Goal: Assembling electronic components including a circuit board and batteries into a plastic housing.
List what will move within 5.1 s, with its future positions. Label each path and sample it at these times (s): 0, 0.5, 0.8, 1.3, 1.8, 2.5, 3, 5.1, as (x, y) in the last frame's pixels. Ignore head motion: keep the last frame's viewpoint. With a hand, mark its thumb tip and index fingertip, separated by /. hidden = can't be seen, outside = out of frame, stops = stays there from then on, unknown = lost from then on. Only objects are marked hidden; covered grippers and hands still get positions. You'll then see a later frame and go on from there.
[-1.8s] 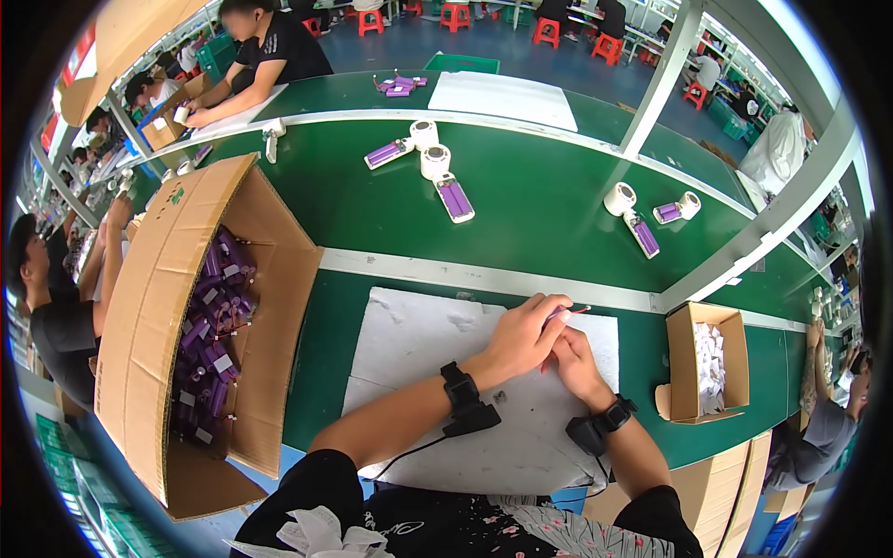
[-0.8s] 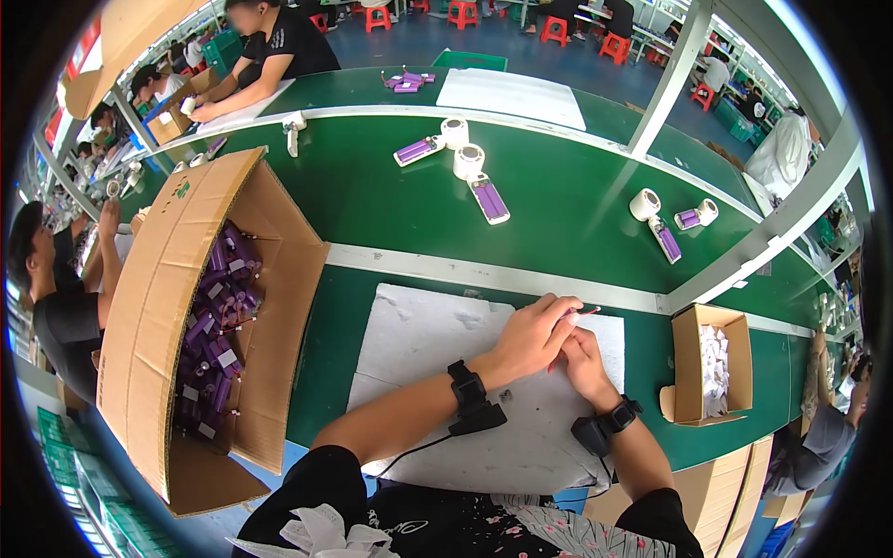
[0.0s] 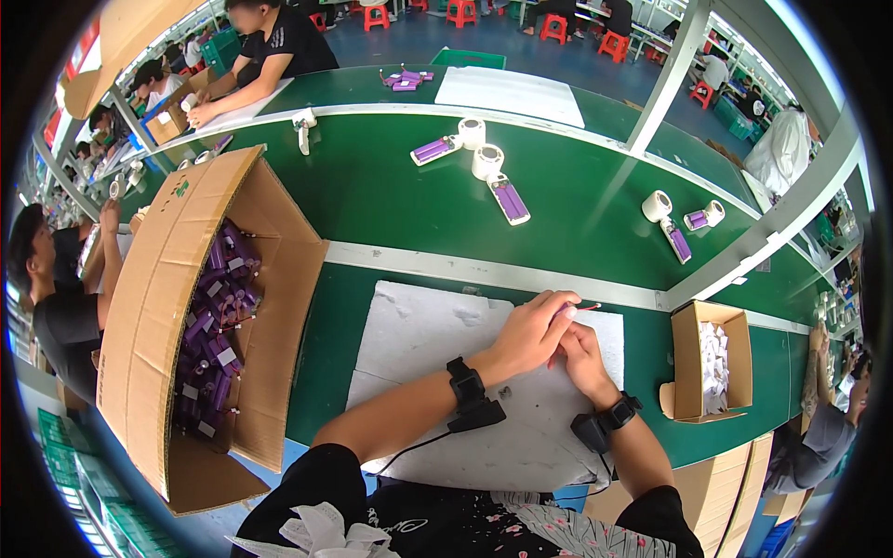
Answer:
purple battery pack with red wire: (564, 311) (566, 311) (567, 313) (565, 312) (562, 312) (553, 311) (549, 309) (537, 308)
left hand: (567, 310)/(573, 302) (569, 311)/(577, 301) (570, 313)/(578, 303) (567, 312)/(576, 304) (563, 310)/(572, 301) (555, 312)/(563, 299) (552, 312)/(558, 298) (542, 308)/(548, 293)

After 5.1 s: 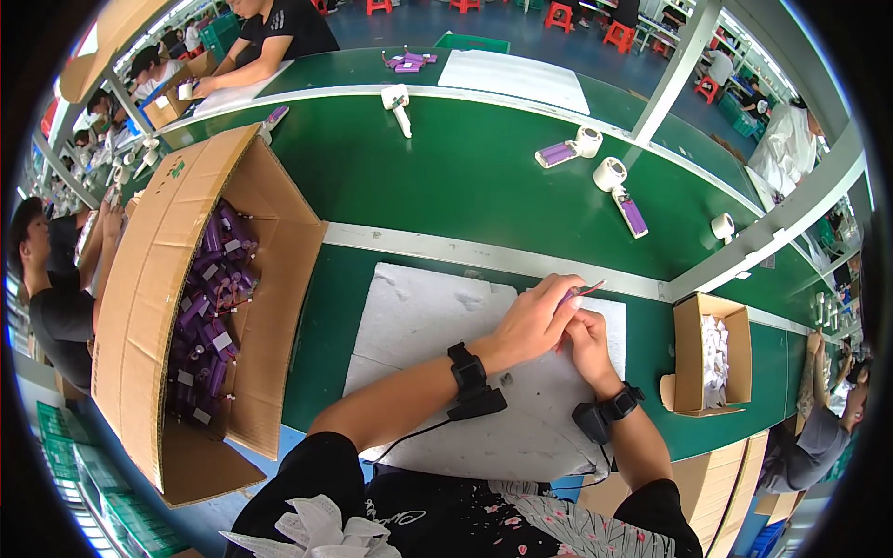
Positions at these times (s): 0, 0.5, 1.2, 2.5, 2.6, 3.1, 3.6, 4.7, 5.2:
purple battery pack with red wire: (567, 299) (561, 292) (542, 281) (550, 281) (550, 280) (551, 278) (551, 275) stops
left hand: (573, 299)/(577, 284) (565, 292)/(573, 279) (536, 270)/(550, 268) (553, 273)/(562, 265) (552, 273)/(562, 265) (551, 269)/(560, 263) (550, 268)/(560, 261) stops

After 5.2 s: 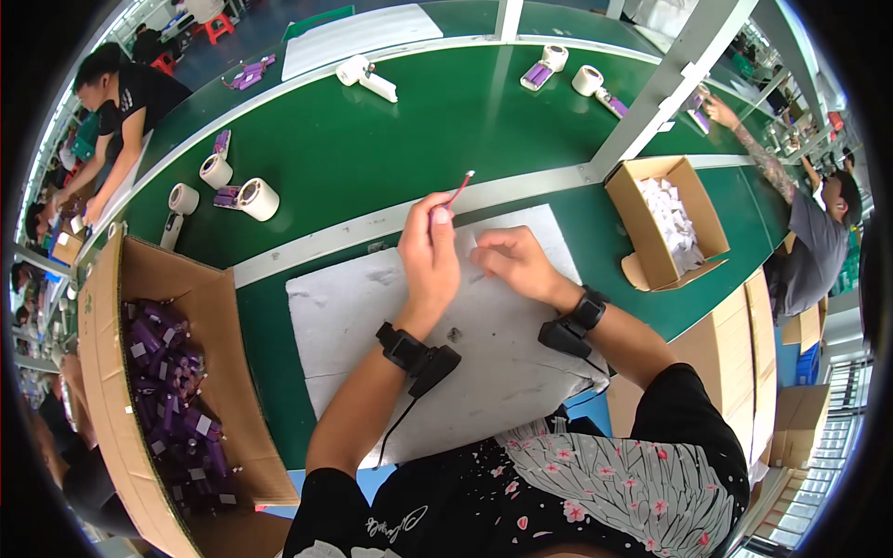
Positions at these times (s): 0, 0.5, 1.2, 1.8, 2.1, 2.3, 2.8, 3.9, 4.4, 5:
purple battery pack with red wire: (440, 220) (446, 210) (427, 187) (367, 190) (377, 194) (409, 199) (500, 267) (481, 314) stops
white handheld fan housing: (366, 77) (366, 77) (395, 69) (423, 205) (461, 263) (464, 285) stops
small green circuit board: hidden hidden hidden (424, 220) (445, 284) (441, 301) (446, 287) (437, 303) (439, 291) (439, 303)
left hand: (440, 209)/(447, 197) (447, 196)/(457, 190) (398, 179)/(422, 173) (369, 181)/(362, 170) (384, 181)/(373, 164) (437, 190)/(421, 163) (454, 289)/(441, 269) (442, 311)/(446, 299) (437, 307)/(442, 286) (435, 309)/(446, 301)
right hand: (479, 248)/(478, 255) (545, 191)/(533, 198) (423, 93)/(423, 86) (486, 247)/(455, 238) (499, 331)/(474, 328) (496, 315)/(484, 294) (475, 277)/(474, 259) (459, 309)/(464, 298) stops

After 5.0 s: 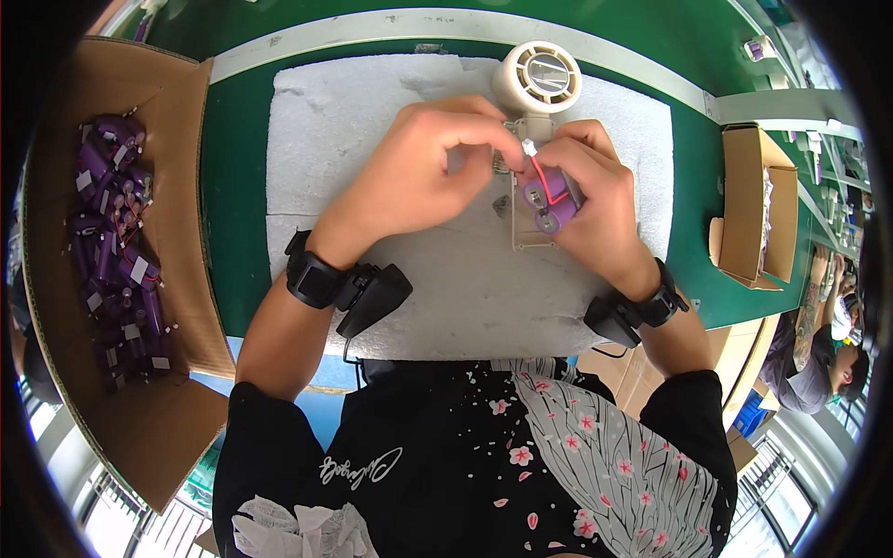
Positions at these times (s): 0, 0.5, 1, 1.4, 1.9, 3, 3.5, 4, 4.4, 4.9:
purple battery pack with red wire: (550, 201) (570, 193) (611, 186) (593, 201) (582, 204) (570, 211) (576, 209) (574, 219) (571, 217) (568, 200)
small green circuit board: (502, 156) (502, 158) (487, 150) (488, 150) (484, 157) (487, 151) (500, 150) (502, 155) (518, 156) (530, 161)
left hand: (489, 163)/(513, 158) (505, 177)/(520, 157) (503, 177)/(510, 160) (516, 172)/(522, 153) (508, 175)/(516, 161) (484, 176)/(508, 142) (489, 181)/(499, 142) (490, 183)/(507, 144) (485, 179)/(526, 140) (493, 177)/(527, 141)
right hand: (526, 183)/(535, 165) (534, 179)/(544, 157) (576, 175)/(574, 164) (546, 189)/(553, 177) (543, 180)/(538, 163) (534, 190)/(530, 180) (537, 186)/(538, 175) (535, 198)/(534, 188) (537, 195)/(542, 191) (535, 180)/(545, 150)

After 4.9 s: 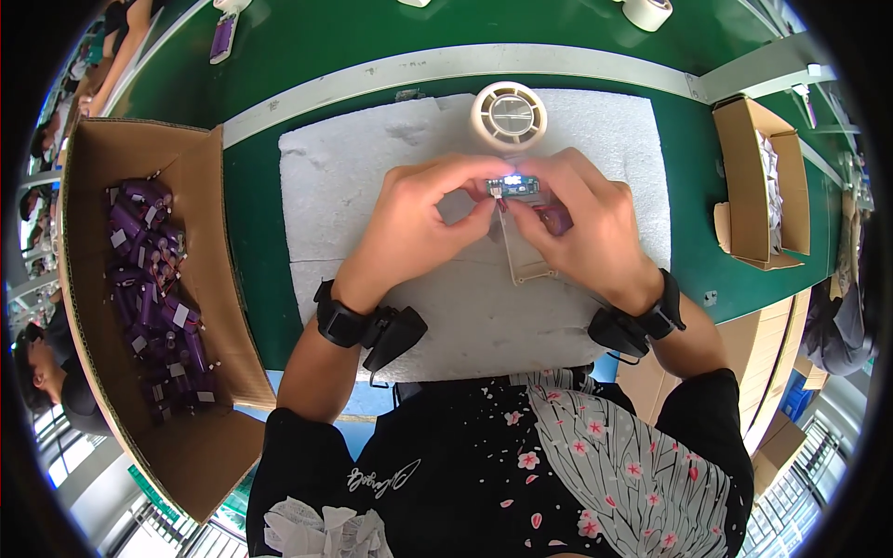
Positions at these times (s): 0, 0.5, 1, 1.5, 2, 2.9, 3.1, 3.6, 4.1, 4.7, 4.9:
purple battery pack with red wire: (555, 216) (560, 209) (558, 207) (559, 203) (566, 201) stops
left hand: (484, 205)/(507, 167) (486, 197)/(504, 169) (491, 198)/(507, 175) (492, 198)/(507, 178) (504, 205)/(508, 166) (502, 207)/(515, 163) (501, 205)/(516, 162) (499, 207)/(516, 167) (500, 207)/(517, 168) stops

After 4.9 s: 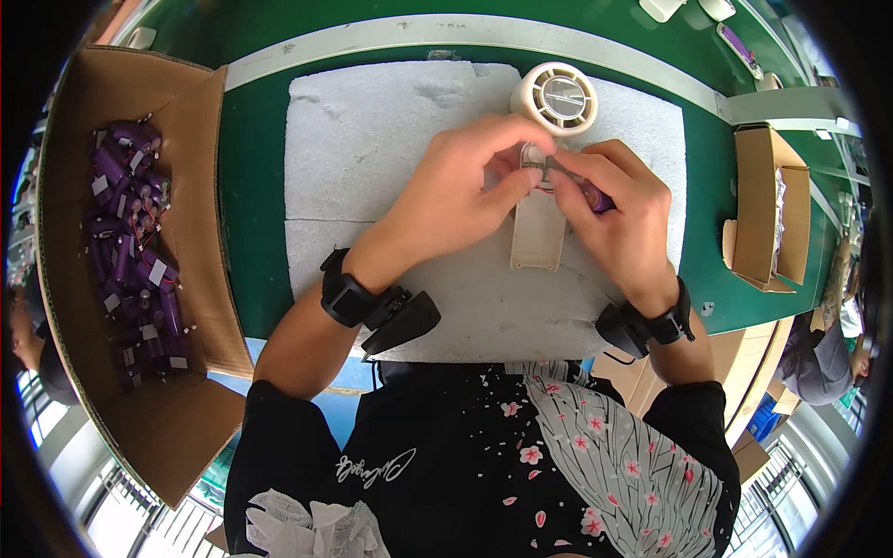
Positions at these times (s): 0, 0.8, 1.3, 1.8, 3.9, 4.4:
purple battery pack with red wire: (597, 197) (605, 196) (597, 208) (599, 199) (537, 206) (554, 236)
white handheld fan housing: (544, 160) (547, 160) (531, 140) (529, 140) (533, 144) (551, 163)
small green circuit board: (543, 170) (551, 175) (531, 147) (530, 147) (535, 152) hidden
left hand: (532, 181)/(551, 149) (527, 172)/(555, 160) (510, 165)/(541, 136) (509, 164)/(536, 137) (515, 187)/(538, 148) (533, 220)/(556, 163)
right hand: (561, 176)/(563, 155) (565, 200)/(573, 176) (586, 182)/(559, 150) (626, 260)/(559, 135) (550, 252)/(548, 202) (543, 201)/(555, 184)

